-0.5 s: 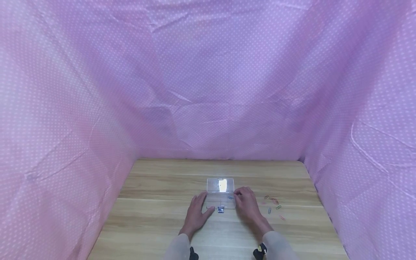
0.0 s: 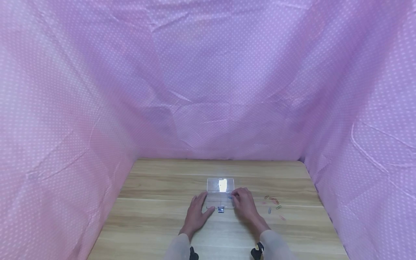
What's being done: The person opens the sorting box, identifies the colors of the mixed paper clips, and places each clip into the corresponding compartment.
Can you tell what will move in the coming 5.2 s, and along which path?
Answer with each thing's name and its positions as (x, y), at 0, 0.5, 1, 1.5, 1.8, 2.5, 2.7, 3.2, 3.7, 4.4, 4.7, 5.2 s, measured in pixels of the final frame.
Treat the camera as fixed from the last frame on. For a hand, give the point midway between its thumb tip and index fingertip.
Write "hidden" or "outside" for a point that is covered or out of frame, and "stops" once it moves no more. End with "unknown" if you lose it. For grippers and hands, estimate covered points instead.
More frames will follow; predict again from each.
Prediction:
right hand: (231, 198) (230, 198) (229, 198) (228, 198) (228, 197) (231, 197) (232, 198) (238, 200) (244, 201) (251, 202) (256, 203) (263, 206)

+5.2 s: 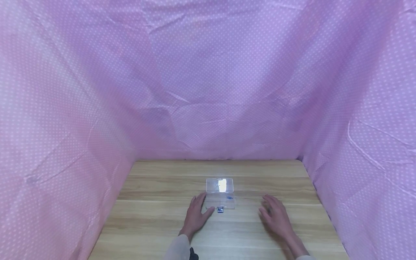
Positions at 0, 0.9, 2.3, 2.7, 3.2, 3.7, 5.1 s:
blue paper clip: hidden (268, 209) (268, 207) (268, 207) (266, 205) (262, 203) (251, 198)
right hand: (262, 205) (267, 210) (268, 211) (268, 211) (266, 210) (262, 206) (251, 201)

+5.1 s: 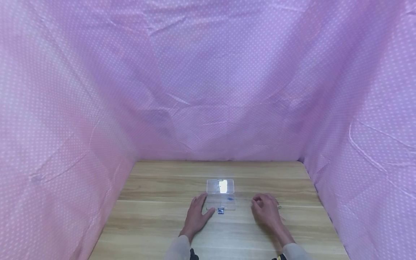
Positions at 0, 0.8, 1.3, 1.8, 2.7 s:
blue paper clip: (252, 200) (244, 197) (238, 196) (234, 195) (229, 196)
right hand: (252, 203) (244, 199) (237, 199) (233, 198) (228, 198)

